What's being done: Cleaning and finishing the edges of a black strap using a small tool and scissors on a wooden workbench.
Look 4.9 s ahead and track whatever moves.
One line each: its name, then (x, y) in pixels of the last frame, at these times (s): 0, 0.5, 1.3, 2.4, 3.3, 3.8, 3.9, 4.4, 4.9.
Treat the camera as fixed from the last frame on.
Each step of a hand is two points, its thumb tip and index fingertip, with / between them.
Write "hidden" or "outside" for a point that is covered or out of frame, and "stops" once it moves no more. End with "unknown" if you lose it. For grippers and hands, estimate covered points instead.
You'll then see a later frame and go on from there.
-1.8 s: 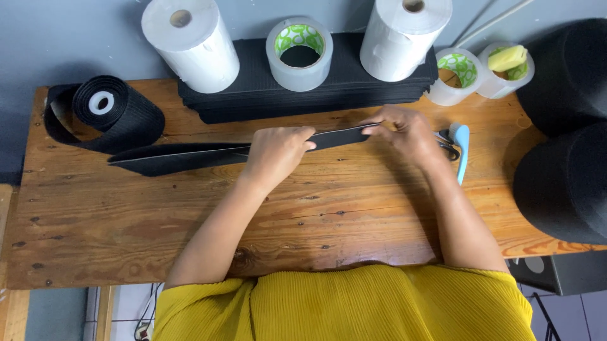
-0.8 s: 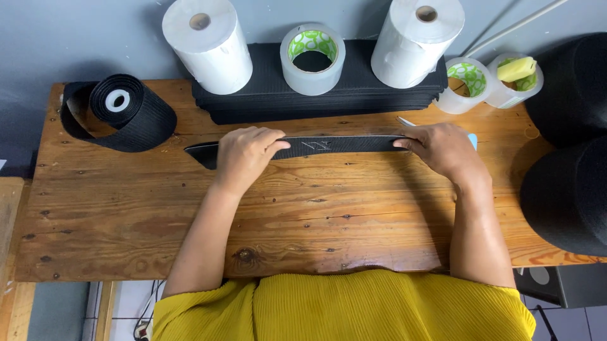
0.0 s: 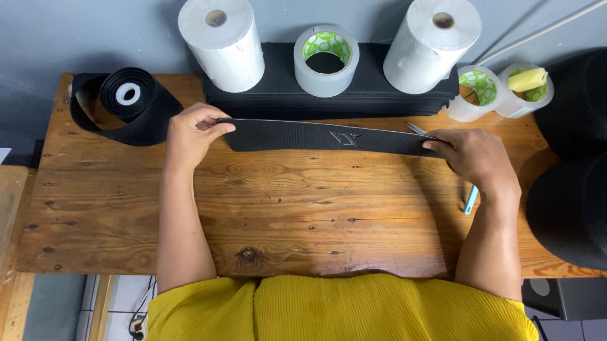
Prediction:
black strap with cut-out logo: (337, 137) (337, 136) (336, 138) (329, 137) (329, 144) (332, 144) (332, 144) (333, 145) (318, 148)
left hand: (234, 126)/(229, 119) (230, 122)/(225, 116) (226, 125)/(221, 121) (227, 139)/(219, 141) (316, 143)/(313, 141) (321, 144)/(320, 141) (321, 144)/(320, 142) (321, 143)/(319, 143) (307, 143)/(302, 147)
right hand: (428, 142)/(430, 141) (426, 143)/(425, 139) (425, 143)/(426, 139) (419, 142)/(418, 136) (413, 146)/(408, 138) (410, 152)/(410, 134) (401, 159)/(403, 132) (347, 149)/(349, 132) (352, 145)/(359, 148)

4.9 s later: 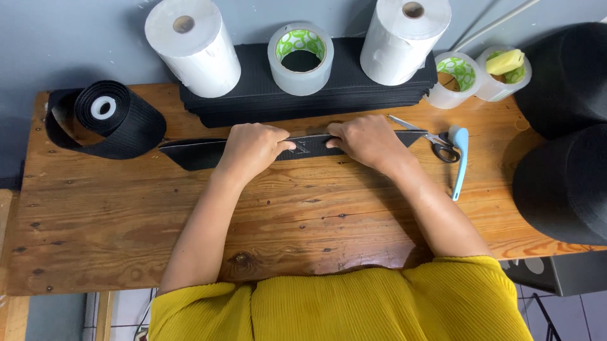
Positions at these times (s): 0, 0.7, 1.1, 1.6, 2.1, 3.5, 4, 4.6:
black strap with cut-out logo: (300, 147) (300, 146) (303, 162) (300, 150) (311, 137) (312, 108) (306, 138) (301, 141)
plain black ribbed strap: hidden hidden hidden hidden hidden (314, 190) (320, 217) (298, 168)
left hand: (288, 143)/(284, 147) (273, 149)/(268, 148) (277, 154)/(276, 140) (277, 139)/(277, 125) (233, 133)/(226, 127) (238, 211)/(230, 179) (242, 236)/(236, 188) (217, 173)/(210, 158)
right hand: (334, 141)/(341, 143) (342, 141)/(351, 143) (338, 148)/(336, 135) (335, 133)/(336, 120) (355, 120)/(353, 112) (355, 95)/(353, 89) (337, 119)/(332, 107) (327, 168)/(322, 157)

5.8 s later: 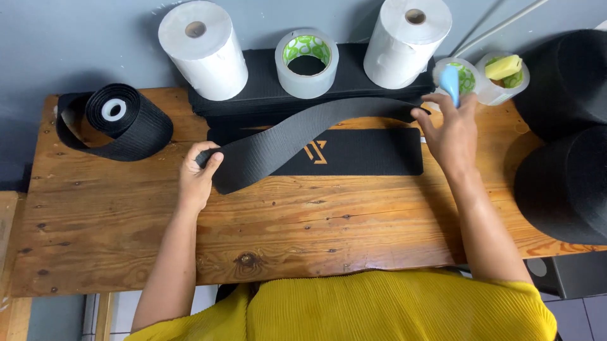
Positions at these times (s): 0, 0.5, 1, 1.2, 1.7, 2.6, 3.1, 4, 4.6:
plain black ribbed strap: (305, 125) (333, 162) (297, 187) (296, 187) (293, 189) (291, 190) (293, 191) stops
small light blue brush: (451, 88) (468, 99) (360, 141) (352, 142) (361, 139) (347, 172) (360, 150) (383, 150) (423, 144)
left hand: (220, 154)/(219, 148) (247, 156)/(244, 149) (205, 178)/(204, 164) (282, 190)/(282, 155) (319, 194)/(318, 161) (320, 198)/(323, 163) stops
right hand: (414, 112)/(427, 98) (464, 119)/(463, 113) (369, 143)/(366, 130) (353, 146)/(348, 126) (363, 139)/(357, 128) (340, 177)/(334, 171) (357, 154)/(354, 150) (370, 156)/(370, 149) (409, 143)/(412, 139)

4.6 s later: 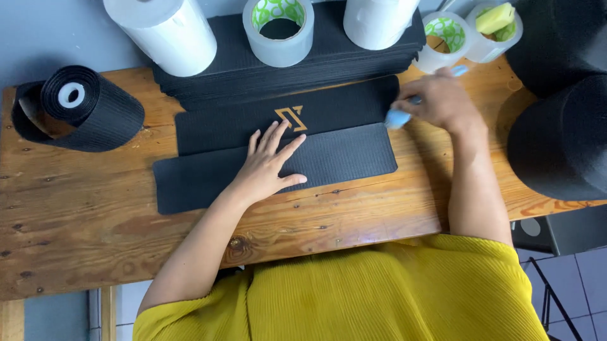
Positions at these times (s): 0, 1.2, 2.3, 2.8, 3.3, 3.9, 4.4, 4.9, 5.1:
small light blue brush: (410, 107) (401, 155) (380, 123) (390, 116) (328, 147) (350, 127) (373, 145) (338, 148) (337, 127)
right hand: (396, 108)/(399, 104) (388, 156)/(383, 154) (373, 128)/(371, 120) (382, 119)/(381, 113) (320, 152)/(319, 144) (343, 131)/(341, 123) (362, 151)/(354, 145) (329, 152)/(325, 144) (330, 131)/(332, 120)

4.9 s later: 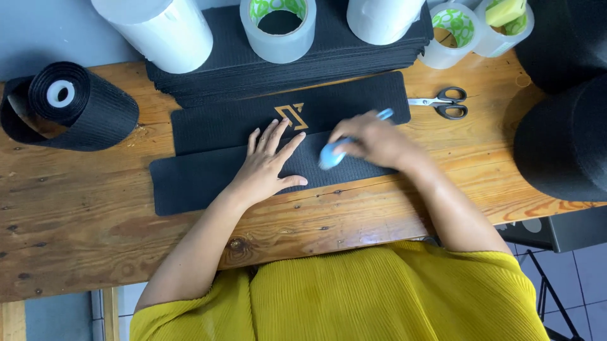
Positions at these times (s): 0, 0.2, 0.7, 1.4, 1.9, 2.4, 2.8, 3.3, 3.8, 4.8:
plain black ribbed strap: (280, 169) (277, 168) (274, 169) (277, 169) (276, 168) (278, 166) (278, 165) (278, 166) (285, 173) (316, 169)
small light blue brush: (340, 148) (340, 125) (325, 133) (315, 140) (319, 167) (373, 145) (384, 128) (370, 119) (368, 138) (353, 134)
left hand: (306, 181)/(304, 135) (307, 185)/(299, 135) (295, 195)/(291, 134) (296, 198)/(292, 130) (296, 195)/(293, 134) (289, 183)/(293, 136) (289, 184)/(293, 137) (291, 184)/(293, 137) (294, 186)/(291, 133) (292, 169)/(297, 135)
right hand: (331, 151)/(328, 144) (333, 130)/(335, 117) (320, 137)/(321, 125) (306, 146)/(308, 133) (311, 177)/(308, 168) (370, 148)/(361, 141) (381, 130)/(375, 121) (365, 135)/(363, 112) (377, 141)/(363, 129) (354, 133)/(345, 124)

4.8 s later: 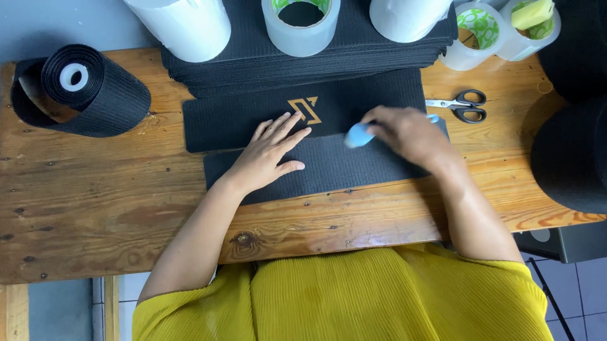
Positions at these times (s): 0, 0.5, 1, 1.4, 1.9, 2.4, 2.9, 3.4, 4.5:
plain black ribbed strap: (327, 166) (327, 166) (330, 168) (336, 165) (343, 163) (350, 163) (349, 161) (352, 160) (357, 174)
small light blue brush: (368, 133) (369, 125) (341, 149) (335, 146) (341, 143) (309, 164) (301, 168) (301, 148) (287, 197)
left hand: (304, 165)/(310, 130) (305, 165)/(315, 145) (306, 165)/(314, 143) (301, 157)/(313, 130) (273, 166)/(283, 139) (282, 164)/(291, 139) (283, 163)/(289, 136) (284, 160)/(287, 133) (256, 192)/(257, 157)
right hand: (369, 131)/(361, 122) (370, 121)/(366, 117) (340, 149)/(337, 144) (331, 145)/(327, 138) (338, 137)/(337, 137) (303, 166)/(298, 166) (292, 169)/(291, 168) (310, 158)/(305, 147) (305, 189)/(292, 187)

